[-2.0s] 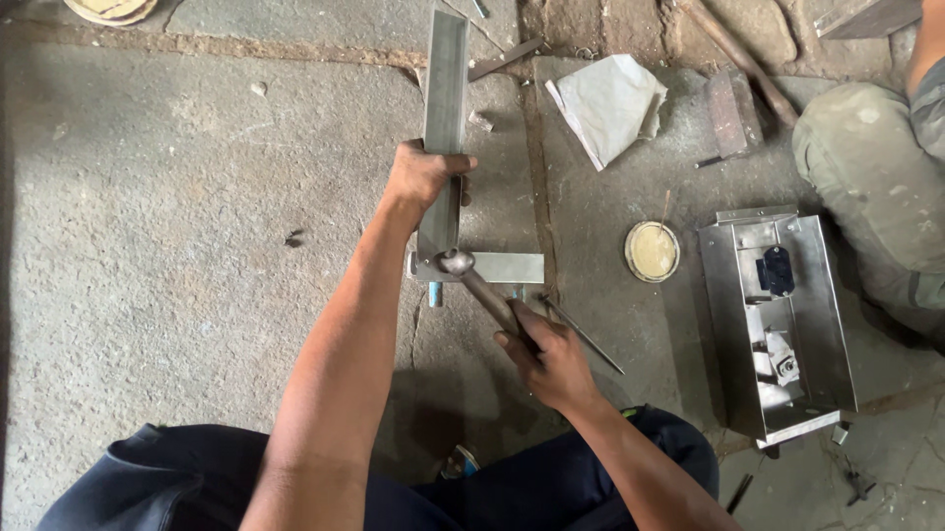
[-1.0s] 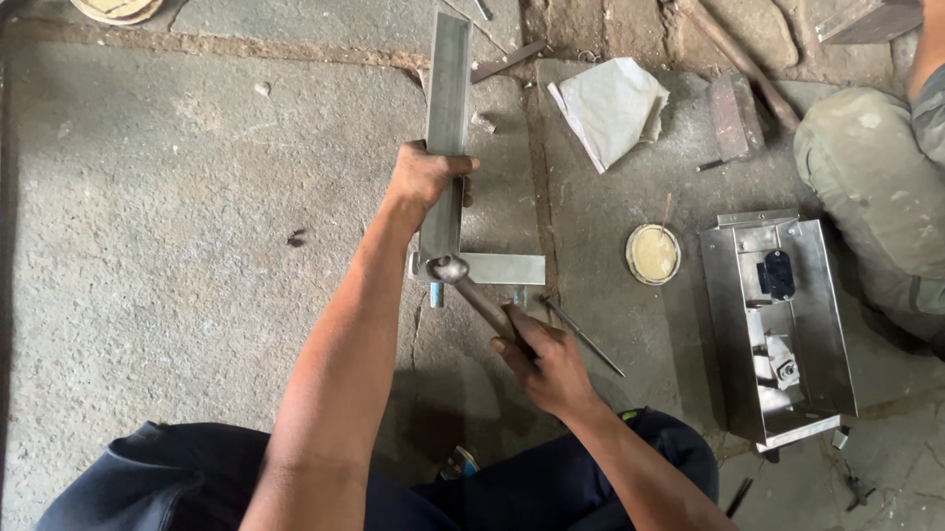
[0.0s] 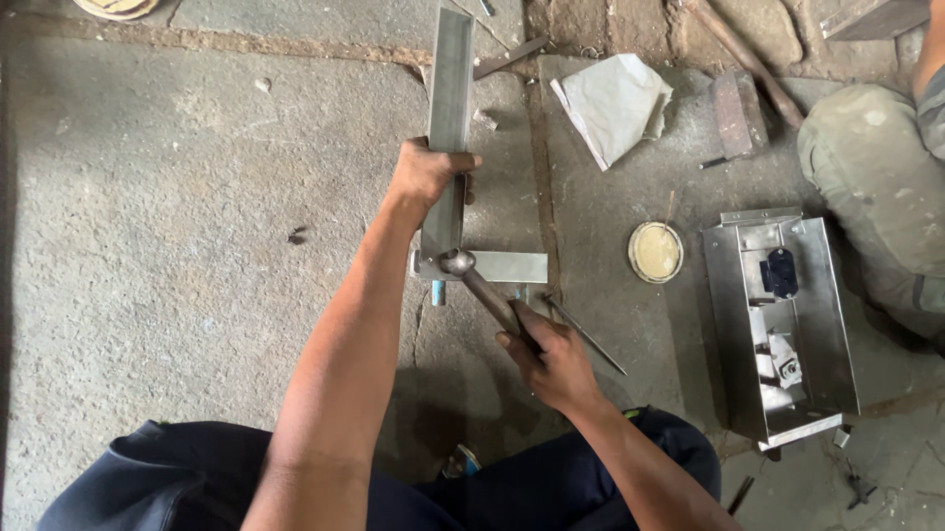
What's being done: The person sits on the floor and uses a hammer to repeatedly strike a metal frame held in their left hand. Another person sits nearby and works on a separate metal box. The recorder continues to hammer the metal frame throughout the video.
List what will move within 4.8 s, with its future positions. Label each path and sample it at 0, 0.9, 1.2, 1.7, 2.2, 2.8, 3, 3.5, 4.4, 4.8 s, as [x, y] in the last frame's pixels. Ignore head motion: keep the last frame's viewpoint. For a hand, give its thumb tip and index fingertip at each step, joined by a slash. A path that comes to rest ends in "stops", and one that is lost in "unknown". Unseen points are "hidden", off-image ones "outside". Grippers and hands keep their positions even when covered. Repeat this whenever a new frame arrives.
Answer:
ball-peen hammer with wooden handle: [492, 298] [492, 297] [486, 302] [487, 302] [489, 299] [493, 297] [498, 296] [523, 295] [666, 276] [665, 265]
right hand: [500, 338]/[514, 301] [500, 338]/[512, 300] [497, 341]/[508, 303] [496, 342]/[508, 304] [500, 339]/[512, 302] [501, 339]/[514, 301] [507, 337]/[516, 313] [525, 333]/[538, 297] [601, 350]/[600, 316] [615, 338]/[611, 326]

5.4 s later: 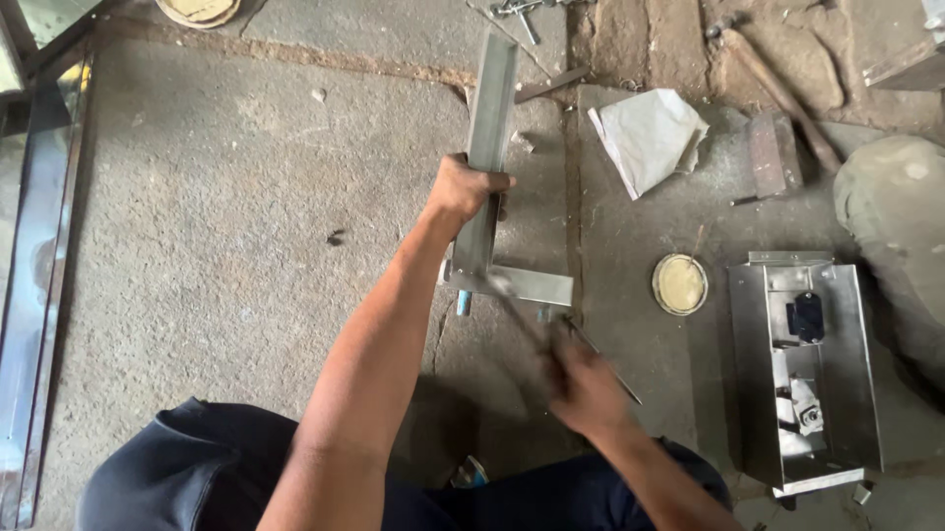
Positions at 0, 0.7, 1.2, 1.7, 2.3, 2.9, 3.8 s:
ball-peen hammer with wooden handle: [526, 322] [664, 291] [674, 398] [520, 308] [772, 330] [512, 311] [527, 316]
right hand: [548, 363]/[549, 324] [617, 370]/[620, 345] [579, 376]/[586, 338] [531, 354]/[545, 325] [603, 378]/[615, 348] [544, 355]/[559, 328] [534, 369]/[555, 334]

